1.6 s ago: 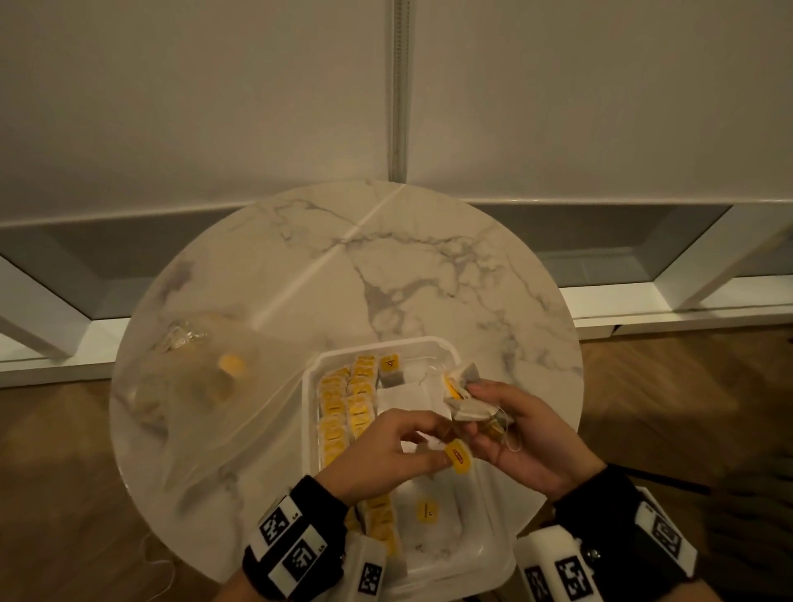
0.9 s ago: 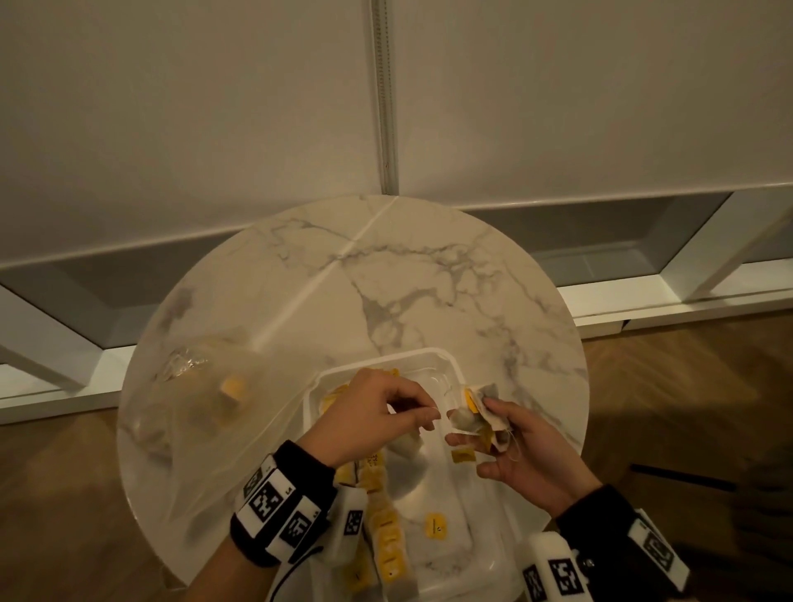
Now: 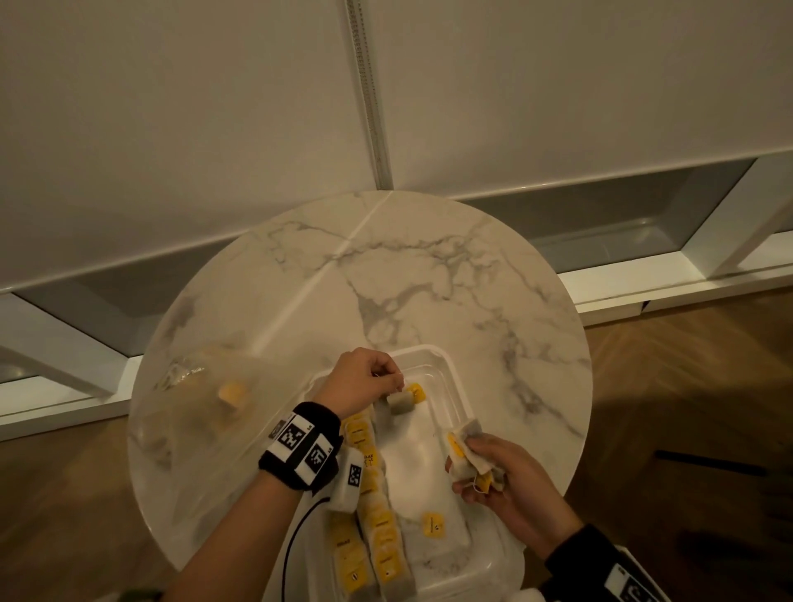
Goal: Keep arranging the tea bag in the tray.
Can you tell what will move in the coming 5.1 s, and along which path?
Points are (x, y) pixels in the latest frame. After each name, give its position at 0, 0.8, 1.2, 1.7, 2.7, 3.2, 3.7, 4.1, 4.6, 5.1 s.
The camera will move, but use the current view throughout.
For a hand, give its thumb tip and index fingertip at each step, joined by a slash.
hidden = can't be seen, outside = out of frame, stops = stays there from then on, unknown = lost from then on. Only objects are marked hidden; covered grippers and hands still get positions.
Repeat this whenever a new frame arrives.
small bunch of tea bags: (471, 459) (472, 460) (471, 461) (469, 463) (433, 454) (423, 443) hidden hidden hidden hidden
yellow-tagged tea bag: (400, 401) (401, 397) (396, 397) (388, 395) (377, 405) (377, 405) (377, 405) (377, 405) hidden hidden
yellow-tagged tea bag: hidden hidden hidden hidden (400, 454) (396, 462) (401, 466) (400, 472) (374, 415) (398, 422)
yellow-tagged tea bag: hidden hidden hidden hidden hidden hidden (412, 432) (432, 421) (446, 420) (445, 424)
left hand: (398, 384)/(401, 388) (399, 355)/(391, 345) (387, 387)/(384, 383) (385, 375)/(370, 372) (390, 455)/(386, 447) (394, 447)/(393, 446) (398, 456)/(396, 433) (400, 463)/(403, 453) (373, 418)/(386, 418) (397, 417)/(390, 421)
right hand: (468, 441)/(449, 453) (465, 446)/(450, 458) (468, 449)/(450, 461) (464, 449)/(448, 463) (422, 450)/(424, 463) (402, 446)/(405, 459) (420, 427)/(420, 440) (440, 417)/(441, 435) (456, 419)/(453, 434) (455, 422)/(454, 436)

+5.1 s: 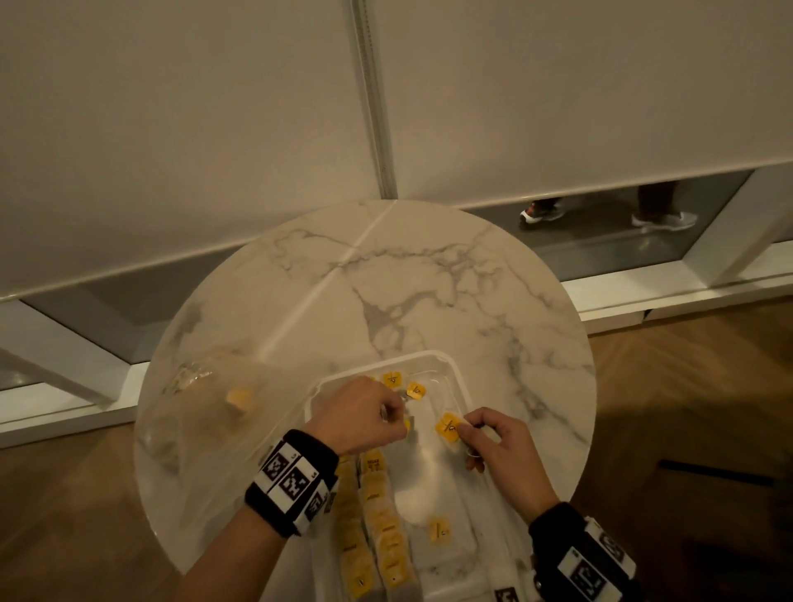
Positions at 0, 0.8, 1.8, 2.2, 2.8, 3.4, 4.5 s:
yellow-tagged tea bag: (404, 426) (396, 404) (395, 406) (387, 402) stops
yellow-tagged tea bag: (451, 428) (449, 429) (443, 434) (411, 458) (370, 505) (397, 423) (389, 419)
left hand: (403, 421)/(396, 425) (395, 387)/(407, 385) (381, 391)/(389, 390) (407, 434)/(408, 436) (364, 492)/(362, 500) (321, 481)/(309, 466) (315, 492)/(315, 484)
right hand: (461, 426)/(461, 440) (458, 428)/(459, 441) (453, 429)/(454, 445) (411, 445)/(416, 459) (376, 499)/(376, 505) (397, 435)/(405, 434) (391, 440)/(375, 458)

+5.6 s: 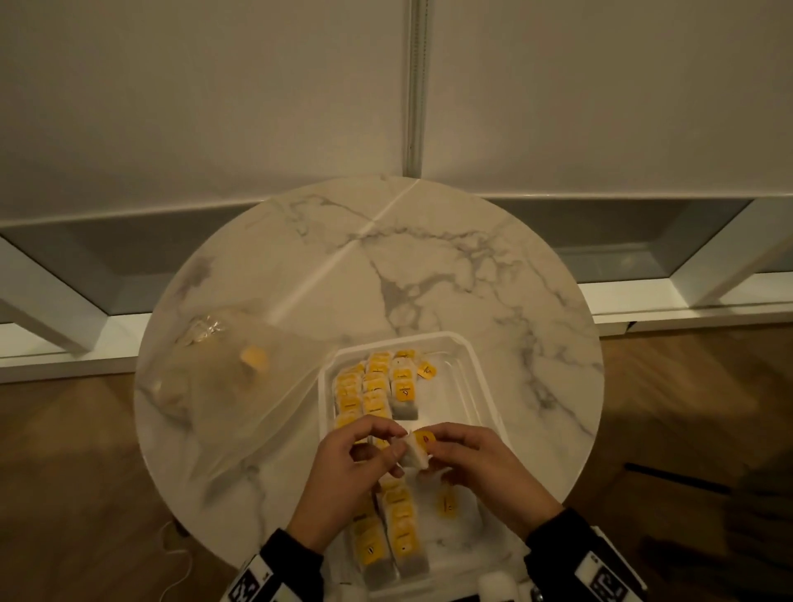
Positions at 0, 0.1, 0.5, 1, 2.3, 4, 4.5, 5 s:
clear plastic bag: (233, 386) (233, 386) (233, 386) (233, 386) (214, 368) (194, 358) (212, 356) (213, 357)
left hand: (400, 446)/(402, 440) (396, 441)/(400, 436) (396, 440)/(396, 439) (367, 454)/(368, 454) (251, 396)/(238, 399) (201, 344)/(199, 345) (194, 305)/(196, 313) (217, 299)/(214, 307)
right hand: (427, 443)/(410, 444) (440, 422)/(408, 436) (415, 441)/(411, 423) (418, 428)/(407, 428) (267, 402)/(249, 398) unknown

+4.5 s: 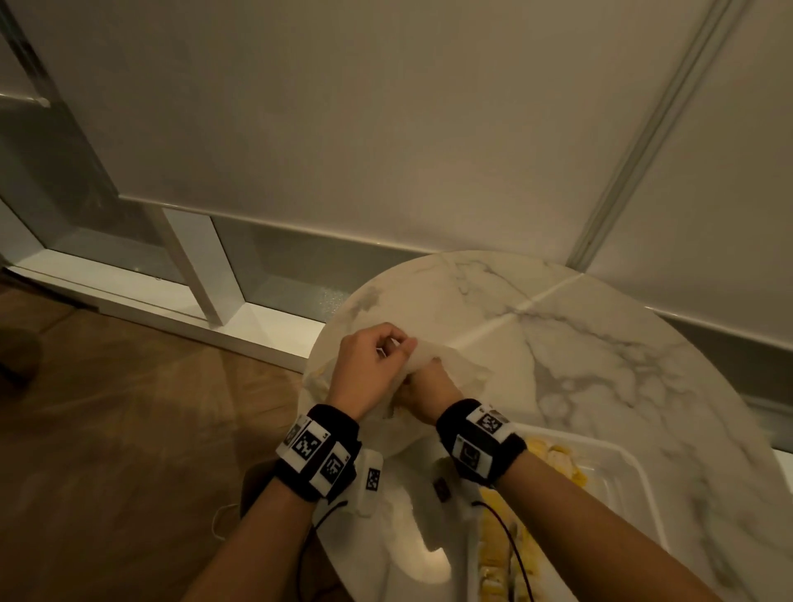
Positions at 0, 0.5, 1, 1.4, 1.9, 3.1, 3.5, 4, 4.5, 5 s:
clear plastic bag: (396, 385) (398, 386) (397, 402) stops
large bunch of tea bags: hidden (427, 404) (554, 462) (644, 568) outside outside outside outside outside outside
yellow-tagged tea bag: hidden hidden hidden hidden (630, 562) (593, 483) (590, 563) (569, 553) (570, 535) (562, 541)
left hand: (412, 339)/(410, 346) (429, 339)/(427, 346) (437, 398)/(439, 403) (545, 494)/(546, 466) (657, 573)/(654, 553) (594, 474)/(592, 467) (596, 554)/(593, 550) (577, 543)/(572, 537) (578, 522)/(579, 511) (539, 543)/(543, 515)
right hand: (384, 390)/(390, 376) (414, 398)/(415, 392) (565, 456)/(528, 441) (689, 599)/(617, 541) (645, 584)/(638, 591) outside outside outside outside outside

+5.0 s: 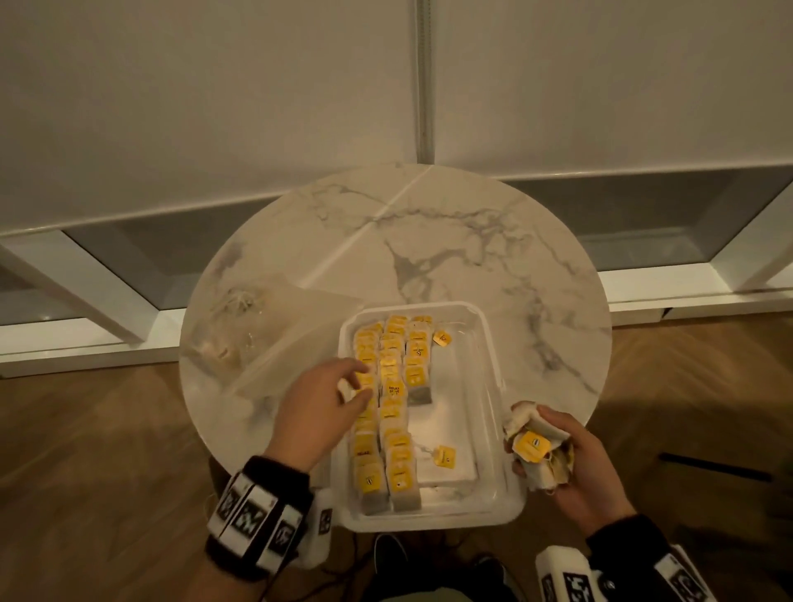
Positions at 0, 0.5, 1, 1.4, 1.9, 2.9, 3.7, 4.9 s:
large bunch of tea bags: (538, 447) (493, 459) (460, 448) (458, 438) (453, 432) (458, 431) stops
yellow-tagged tea bag: hidden hidden (430, 424) (410, 397) (398, 378) (400, 389) (389, 403) (408, 408)
left hand: (374, 389)/(374, 368) (328, 448)/(319, 410) (438, 423)/(438, 415) (403, 385)/(418, 377) (393, 374)/(406, 379) (394, 385)/(404, 355) (387, 396)/(394, 388) (404, 394)/(414, 393)
right hand: (539, 414)/(510, 412) (487, 421)/(468, 447) (450, 411)/(435, 425) (449, 400)/(422, 412) (443, 395)/(418, 408) (449, 394)/(424, 406) (446, 394)/(421, 407) (451, 393)/(427, 403)

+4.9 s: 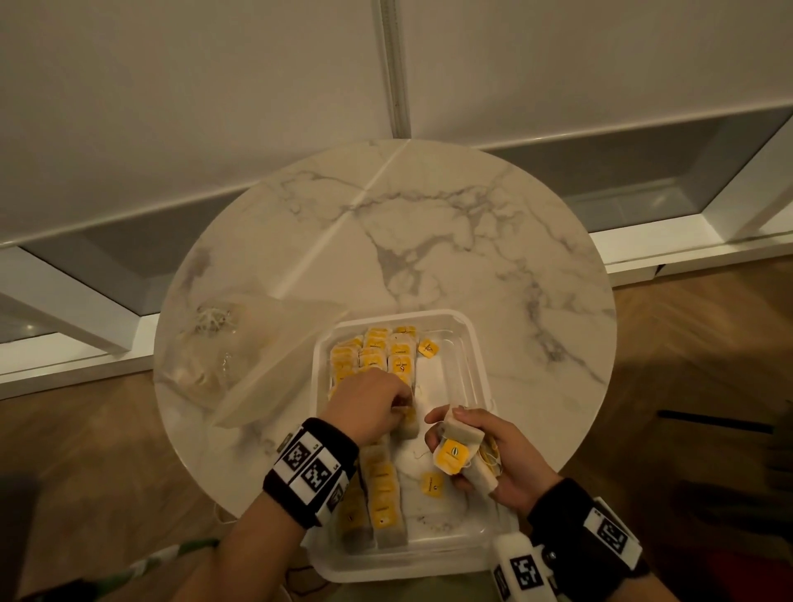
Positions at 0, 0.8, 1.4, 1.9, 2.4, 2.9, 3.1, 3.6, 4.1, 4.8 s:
large bunch of tea bags: (465, 452) (467, 449) (466, 449) (460, 443) (477, 433) stops
yellow-tagged tea bag: (406, 420) (406, 417) (400, 404) (400, 404) (400, 404) hidden hidden hidden hidden hidden
yellow-tagged tea bag: hidden hidden (439, 440) (395, 412) (412, 461) (412, 423) (412, 421) (408, 417) (411, 428) (403, 423)
left hand: (401, 406)/(412, 402) (419, 410)/(424, 405) (431, 442)/(424, 448) (397, 406)/(397, 405) (417, 451)/(419, 445) (409, 403)/(412, 404) (411, 402)/(417, 390) (414, 448)/(421, 435) (426, 432)/(425, 420) (442, 425)/(442, 427)
right hand: (452, 411)/(427, 422) (453, 410)/(427, 421) (447, 409)/(426, 415) (448, 408)/(425, 417) (464, 399)/(441, 407) (463, 401)/(441, 411) (463, 402)/(441, 411) (462, 405)/(437, 412) (459, 404)/(437, 414) (461, 395)/(433, 407)

